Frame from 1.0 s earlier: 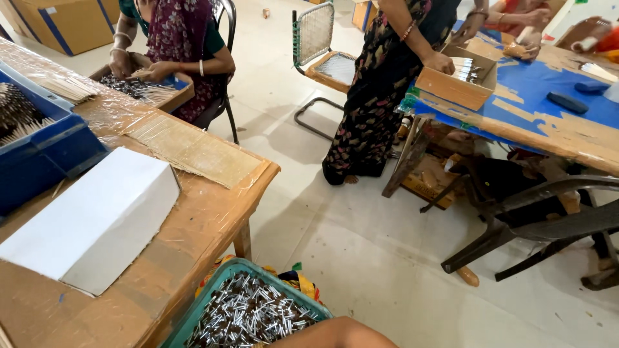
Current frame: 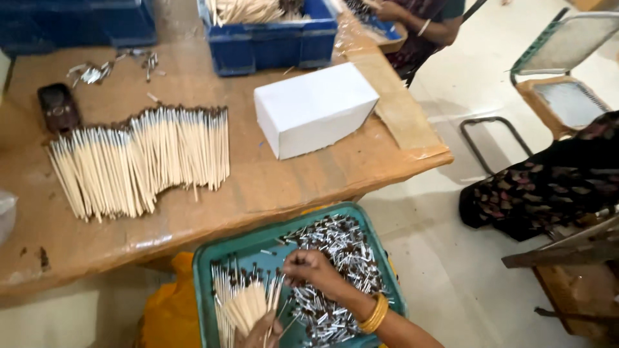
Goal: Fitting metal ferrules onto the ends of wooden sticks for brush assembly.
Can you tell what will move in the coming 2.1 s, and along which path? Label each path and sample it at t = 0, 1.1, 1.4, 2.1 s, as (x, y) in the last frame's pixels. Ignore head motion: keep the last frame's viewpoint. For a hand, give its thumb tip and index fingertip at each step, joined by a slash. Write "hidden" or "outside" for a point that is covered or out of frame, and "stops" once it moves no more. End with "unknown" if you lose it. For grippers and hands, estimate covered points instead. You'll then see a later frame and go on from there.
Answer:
bundle of bare wooden sticks: (251, 311) (246, 317) (263, 317) (234, 318)
left hand: (267, 330)/(274, 317) (272, 314)/(270, 310) (259, 328)/(251, 307) (253, 317)/(258, 304)
right hand: (287, 267)/(287, 271) (281, 275)/(285, 275) (265, 268)/(269, 273) (273, 259)/(273, 262)

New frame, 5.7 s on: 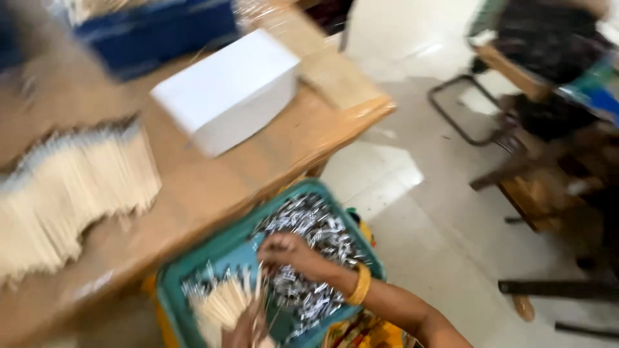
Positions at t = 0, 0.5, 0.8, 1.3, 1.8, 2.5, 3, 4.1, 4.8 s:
bundle of bare wooden sticks: (232, 311) (239, 309) (237, 310) (265, 323) (246, 315) (231, 321) (239, 326) (227, 320) (233, 311)
metal ferrule with bristles: hidden (266, 260) (267, 262) (267, 283) hidden hidden hidden hidden hidden
single wooden stick: hidden (267, 284) (264, 285) (260, 302) hidden hidden hidden hidden hidden
left hand: (254, 304)/(266, 300) (258, 305)/(262, 296) (258, 305)/(261, 296) (264, 321)/(252, 305) (250, 329)/(239, 310) (249, 312)/(255, 301) (245, 334)/(239, 312) (245, 314)/(247, 307) (250, 307)/(253, 296)
right hand: (266, 254)/(262, 256) (265, 251)/(268, 255) (266, 251)/(268, 255) (258, 272)/(263, 275) (255, 244)/(246, 241) (255, 262)/(259, 262) (257, 268)/(256, 263) (257, 234)/(251, 229) (255, 251)/(253, 254)

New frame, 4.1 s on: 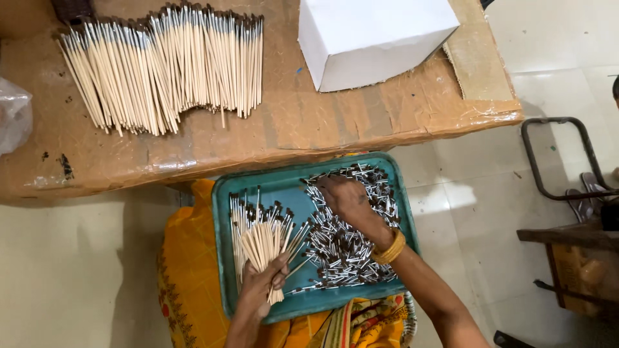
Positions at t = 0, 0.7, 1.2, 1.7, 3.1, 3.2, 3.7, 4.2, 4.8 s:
bundle of bare wooden sticks: (264, 252) (273, 247) (274, 249) (262, 254) (275, 257) (266, 256) (279, 253) (299, 262) (269, 255)
left hand: (283, 256)/(284, 250) (291, 253)/(295, 243) (295, 256)/(299, 248) (273, 266)/(275, 258) (276, 270)/(269, 251) (274, 265)/(268, 253) (299, 255)/(302, 244) (293, 269)/(292, 247) (288, 260)/(291, 262)
right hand: (324, 190)/(320, 182) (318, 205)/(314, 207) (315, 213)/(314, 219) (316, 205)/(314, 192) (317, 208)/(313, 198) (317, 205)/(315, 196) (325, 208)/(324, 212) (309, 223)/(311, 226) (311, 207)/(312, 205)

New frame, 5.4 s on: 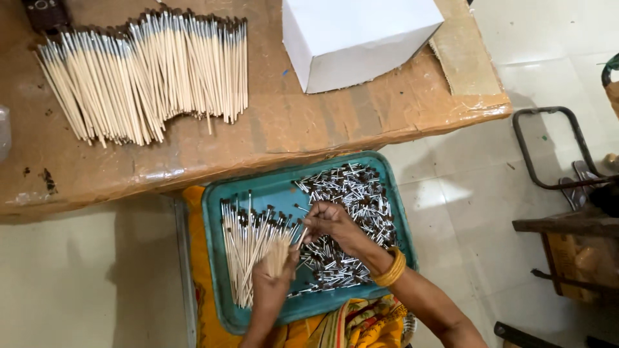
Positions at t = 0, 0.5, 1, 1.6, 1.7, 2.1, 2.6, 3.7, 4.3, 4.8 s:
bundle of bare wooden sticks: (277, 259) (250, 269) (259, 253) (257, 256) (265, 258) (253, 261) (259, 256) (270, 269) (250, 257) (267, 259)
metal ferrule with bristles: hidden hidden (293, 217) (299, 230) (296, 231) hidden hidden hidden hidden hidden
left hand: (295, 262)/(296, 248) (262, 276)/(266, 269) (280, 256)/(279, 252) (283, 260)/(284, 255) (283, 262)/(284, 253) (256, 268)/(246, 250) (282, 257)/(281, 246) (267, 275)/(267, 258) (273, 263)/(273, 257) (280, 266)/(282, 258)
right hand: (308, 220)/(309, 223) (293, 198)/(295, 195) (299, 204)/(299, 208) (300, 222)/(301, 225) (298, 221)/(300, 226) (308, 215)/(300, 207) (314, 206)/(308, 198) (296, 211)/(297, 208) (296, 208)/(295, 211) (291, 226)/(293, 231)

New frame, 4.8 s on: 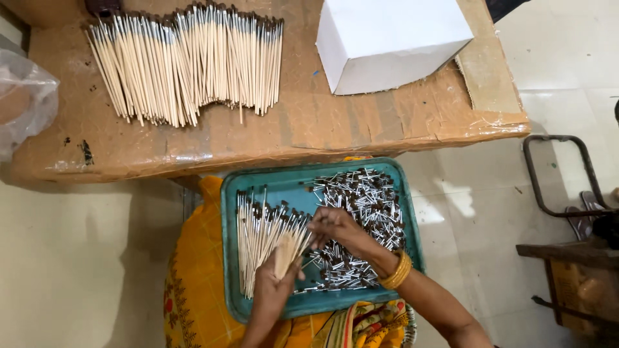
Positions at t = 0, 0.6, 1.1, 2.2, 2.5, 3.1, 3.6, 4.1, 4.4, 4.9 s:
bundle of bare wooden sticks: (284, 255) (260, 253) (276, 248) (260, 255) (276, 251) (282, 265) (266, 255) (279, 251) (269, 260) (269, 253)
left hand: (297, 264)/(298, 255) (278, 257)/(281, 257) (295, 252)/(300, 243) (283, 256)/(282, 257) (293, 257)/(297, 249) (275, 277)/(270, 253) (289, 261)/(289, 257) (302, 257)/(301, 253) (273, 267)/(271, 260) (287, 256)/(290, 245)
right hand: (311, 225)/(312, 230) (320, 192)/(319, 186) (321, 209)/(322, 212) (306, 207)/(307, 207) (317, 215)/(316, 219) (315, 219)/(308, 215) (317, 204)/(318, 204) (319, 223)/(320, 227) (311, 204)/(310, 198) (313, 206)/(313, 209)

